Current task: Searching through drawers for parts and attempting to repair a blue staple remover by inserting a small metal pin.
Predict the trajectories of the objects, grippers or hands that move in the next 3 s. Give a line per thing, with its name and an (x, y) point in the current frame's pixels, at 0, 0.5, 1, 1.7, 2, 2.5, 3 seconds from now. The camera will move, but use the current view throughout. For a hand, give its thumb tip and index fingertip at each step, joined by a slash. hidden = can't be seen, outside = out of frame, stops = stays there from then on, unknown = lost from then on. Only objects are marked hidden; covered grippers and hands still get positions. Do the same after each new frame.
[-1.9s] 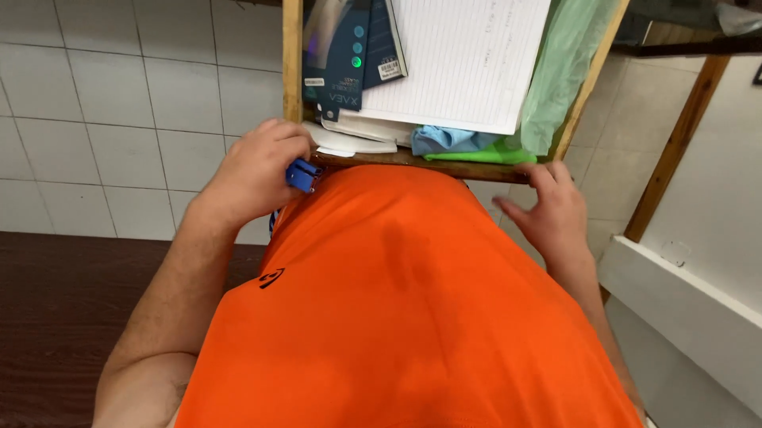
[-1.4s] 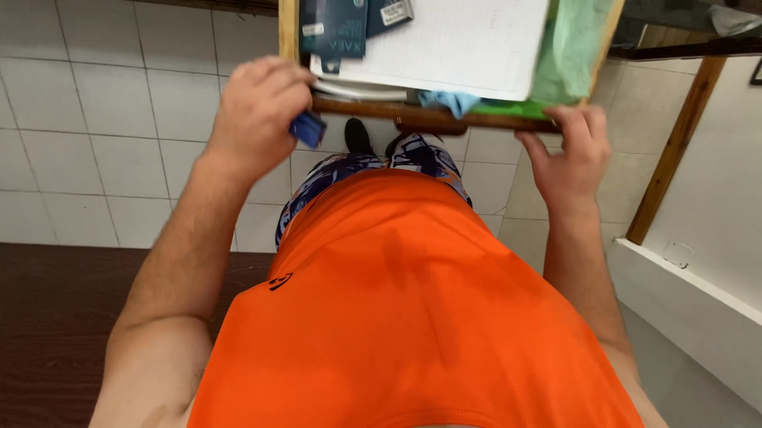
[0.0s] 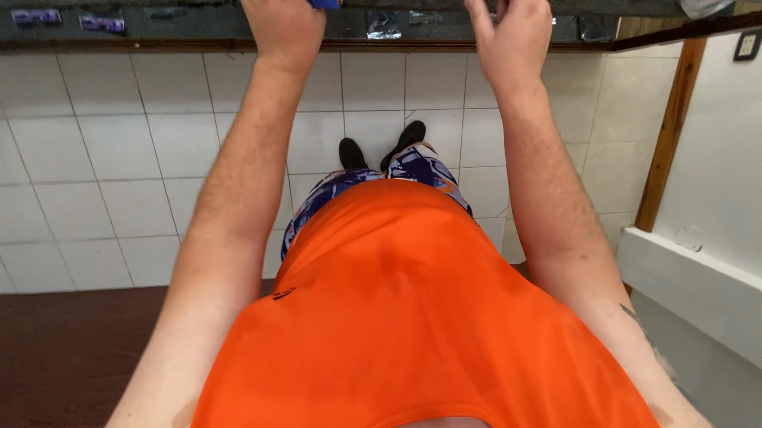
blue plier stapler: hidden (483, 75) (535, 127) (593, 185) (579, 203) (580, 195) (576, 197)
wooden drawer with glue gun and bottles: hidden hidden outside (675, 133) (668, 146) (665, 125) (661, 129)
thin metal spring pin: hidden (675, 59) outside (710, 159) (702, 183) hidden hidden
right hand: outside/(499, 12) (668, 35)/(672, 31) outside (679, 169)/(699, 158) (675, 190)/(691, 179) (680, 190)/(694, 179) (681, 194)/(693, 182)

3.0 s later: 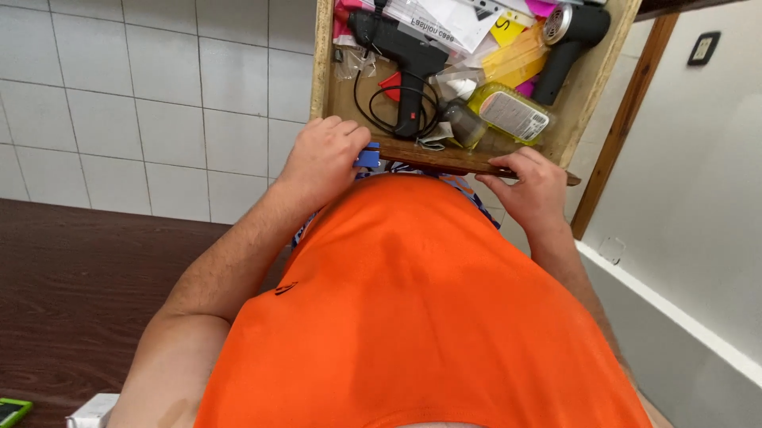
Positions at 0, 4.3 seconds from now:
wooden drawer with glue gun and bottles: (458, 93) (474, 106)
right hand: (483, 175)/(491, 162) (576, 13)/(586, 20)

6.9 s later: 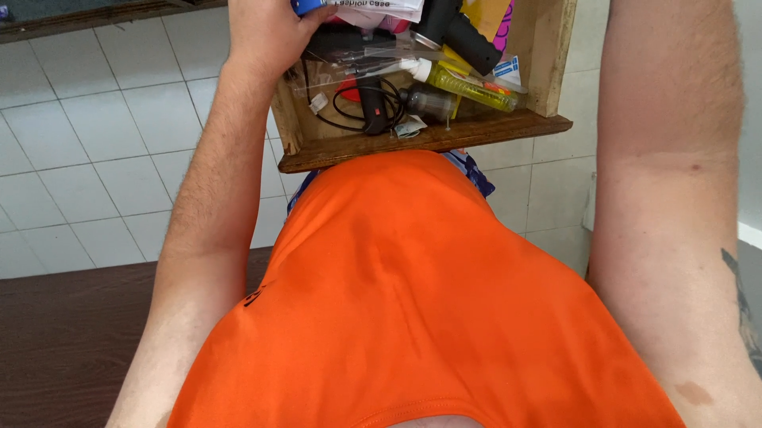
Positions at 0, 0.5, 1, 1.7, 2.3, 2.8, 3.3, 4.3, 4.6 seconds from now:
blue plier stapler: hidden hidden (222, 91) (355, 164) (350, 177) (341, 35) outside outside outside
wooden drawer with glue gun and bottles: (423, 83) (423, 83) (423, 83) (416, 85) (407, 83) outside hidden hidden hidden
thin metal spring pin: hidden hidden (597, 30) hidden hidden outside outside outside (707, 32)

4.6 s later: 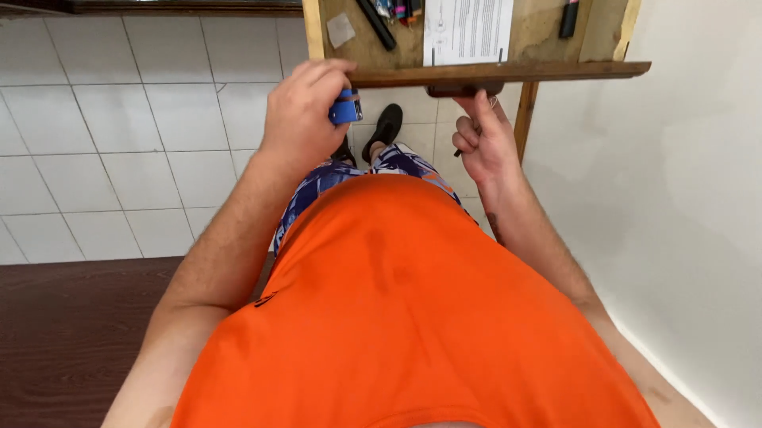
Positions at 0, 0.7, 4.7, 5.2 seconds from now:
blue plier stapler: (345, 108) (341, 184) (317, 169) (319, 172)
wooden drawer with markers: (474, 45) (447, 128) (411, 162) (411, 162)
left hand: (346, 98)/(342, 96) (335, 189)/(336, 184) (338, 182)/(327, 165) (342, 185)/(331, 168)
right hand: (481, 90)/(474, 100) (461, 182)/(457, 187) unknown

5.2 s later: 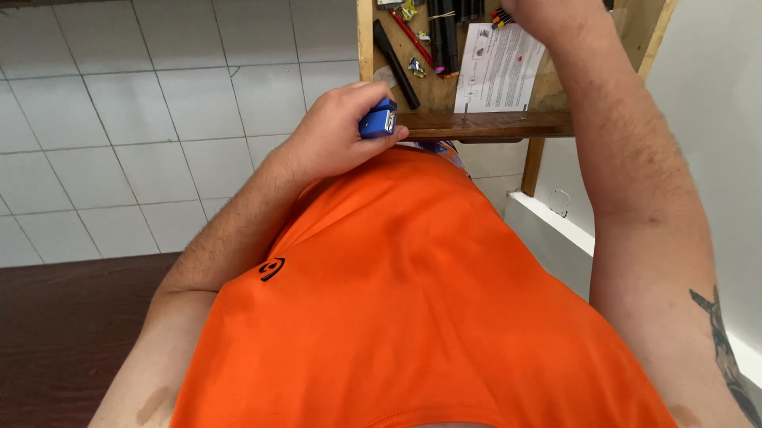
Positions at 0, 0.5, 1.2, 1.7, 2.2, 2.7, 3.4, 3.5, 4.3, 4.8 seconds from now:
blue plier stapler: (379, 120) (374, 104) (383, 71) (384, 84) (412, 81) (417, 83) (422, 84) (423, 84) (438, 96) (435, 87)
metal staple strip: hidden hidden (503, 116) (479, 121) (470, 105) (488, 92) (494, 91) (496, 92) (493, 95) hidden
left hand: (401, 133)/(391, 115) (409, 119)/(384, 113) (390, 59)/(395, 45) (394, 63)/(386, 57) (394, 71)/(401, 58) (403, 76)/(409, 53) (404, 76)/(412, 59) (404, 76)/(413, 60) (426, 103)/(433, 75) (414, 72)/(411, 84)

